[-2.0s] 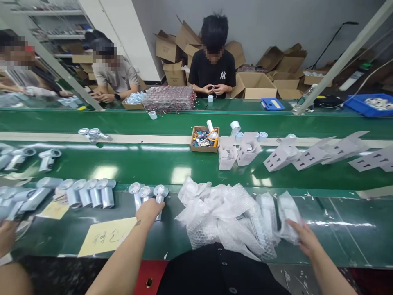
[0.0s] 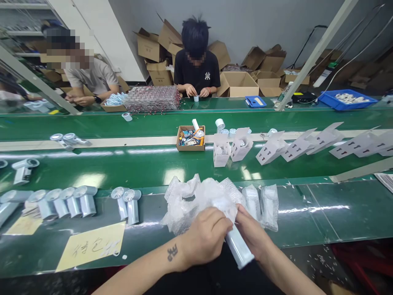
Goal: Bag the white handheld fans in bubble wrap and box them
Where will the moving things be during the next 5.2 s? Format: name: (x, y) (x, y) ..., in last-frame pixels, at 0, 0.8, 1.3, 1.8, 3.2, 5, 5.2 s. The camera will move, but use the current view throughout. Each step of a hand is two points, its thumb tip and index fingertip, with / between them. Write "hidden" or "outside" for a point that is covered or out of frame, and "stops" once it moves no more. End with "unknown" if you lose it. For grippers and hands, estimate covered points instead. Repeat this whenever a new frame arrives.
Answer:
white handheld fan 2: (234, 236) (253, 241) (298, 198) (280, 203) stops
white handheld fan 3: (132, 205) (132, 205) (129, 203) hidden (222, 242) (304, 198) (295, 200)
white handheld fan 4: (121, 202) (121, 202) (121, 202) (121, 202) (121, 202) (158, 198) (161, 192)
bubble wrap bag 2: (220, 199) (249, 236) (297, 198) (280, 202) stops
bubble wrap bag 3: hidden hidden hidden hidden (198, 201) (302, 197) (295, 198)
left hand: (224, 222)/(230, 226) (257, 253)/(253, 263) (141, 197)/(135, 205) unknown
right hand: (228, 210)/(232, 213) (270, 221)/(259, 226) (292, 197)/(297, 196) (266, 193)/(266, 193) (215, 228)/(216, 220) (300, 197)/(305, 197) (290, 198)/(293, 198)

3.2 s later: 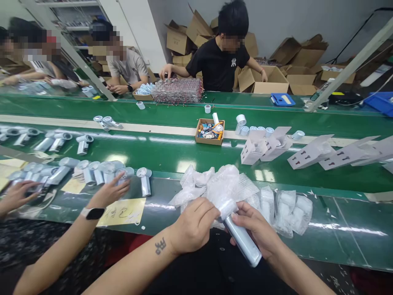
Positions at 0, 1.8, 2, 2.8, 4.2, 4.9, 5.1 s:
white handheld fan 3: (239, 231) (329, 211) (318, 211) stops
white handheld fan 4: (145, 181) (175, 183) (180, 177) (249, 203) stops
bubble wrap bag 3: (222, 187) (327, 210) (318, 210) stops
bubble wrap bag 4: hidden hidden hidden hidden (211, 186) (222, 163) (227, 160)
left hand: (208, 218)/(221, 218) (179, 191)/(174, 196) (183, 179)/(177, 191) (201, 195)/(210, 190) (203, 167)/(203, 163) (228, 190)/(229, 191) (228, 189)/(231, 187)
right hand: (231, 218)/(231, 211) (324, 209)/(330, 210) (311, 208)/(315, 208) (246, 199)/(240, 195) (250, 203)/(237, 199) (254, 193)/(235, 186) (253, 193)/(233, 185)

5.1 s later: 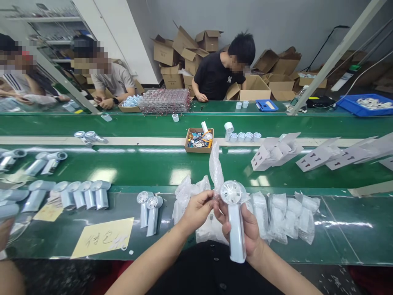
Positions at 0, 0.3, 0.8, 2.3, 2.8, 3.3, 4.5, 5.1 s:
white handheld fan 4: (235, 220) (245, 226) (231, 236) (251, 219) (306, 201) (318, 209) (320, 213) (320, 213)
white handheld fan 5: (153, 214) (153, 214) (153, 214) (153, 214) (153, 214) (155, 209) (270, 215) (266, 226)
bubble wrap bag 4: (216, 170) (212, 198) (223, 198) (248, 213) (306, 200) (318, 207) (319, 211) (319, 211)
bubble wrap bag 5: hidden hidden hidden hidden hidden hidden (248, 197) (241, 203)
left hand: (218, 202)/(221, 199) (209, 193)/(206, 197) (208, 195)/(204, 200) (239, 211)/(241, 221) (195, 198)/(195, 199) (159, 216)/(143, 220) (245, 204)/(251, 205) (245, 209)/(240, 211)
right hand: (241, 204)/(222, 197) (246, 225)/(234, 207) (226, 231)/(220, 217) (279, 227)/(285, 237) (302, 209)/(303, 205) (310, 207)/(318, 210) (271, 210)/(261, 208) (267, 225)/(257, 216)

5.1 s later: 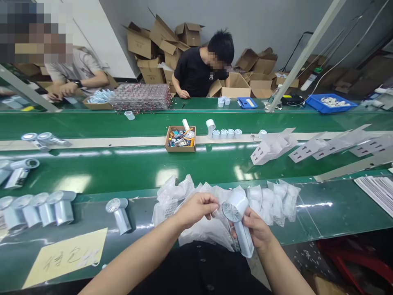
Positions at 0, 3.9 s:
white handheld fan 5: (240, 221) (259, 204)
bubble wrap bag 5: (220, 201) (259, 202)
right hand: (242, 220)/(233, 212) (221, 199)/(213, 203)

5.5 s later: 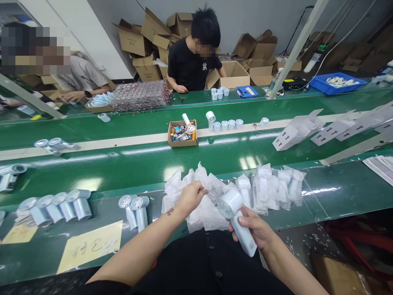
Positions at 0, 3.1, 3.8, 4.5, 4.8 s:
white handheld fan 6: (238, 221) (213, 200) hidden hidden hidden
white handheld fan 7: (141, 212) (141, 212) (153, 221) (224, 232) (225, 227)
bubble wrap bag 6: (213, 188) (211, 200) hidden hidden hidden
left hand: (205, 191)/(203, 194) (151, 217)/(155, 216) (148, 223)/(152, 233) (207, 210)/(208, 212) (201, 206)/(200, 209)
right hand: (238, 219)/(230, 208) (207, 210)/(209, 200) (202, 202)/(202, 205) (222, 226)/(214, 213) (216, 218)/(214, 214)

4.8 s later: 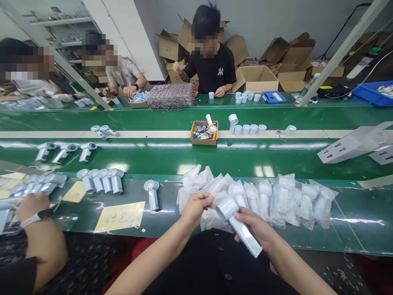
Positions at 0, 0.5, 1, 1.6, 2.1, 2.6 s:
white handheld fan 7: (239, 226) (241, 221) (257, 237) (248, 212) (238, 201) hidden
white handheld fan 8: (152, 194) (152, 194) (152, 194) (152, 194) (176, 188) (238, 206)
bubble wrap bag 7: (216, 205) (224, 196) (254, 231) (249, 216) (239, 204) hidden
bubble wrap bag 8: hidden hidden hidden (187, 197) (187, 197) (179, 204)
left hand: (218, 200)/(217, 204) (229, 222)/(232, 227) (246, 237)/(245, 239) (211, 203)/(210, 207) (179, 190)/(181, 199) (173, 205)/(179, 203)
right hand: (232, 215)/(230, 211) (234, 206)/(238, 206) (271, 243)/(278, 256) (245, 208)/(246, 202) (239, 187)/(240, 185) (232, 192)/(231, 196)

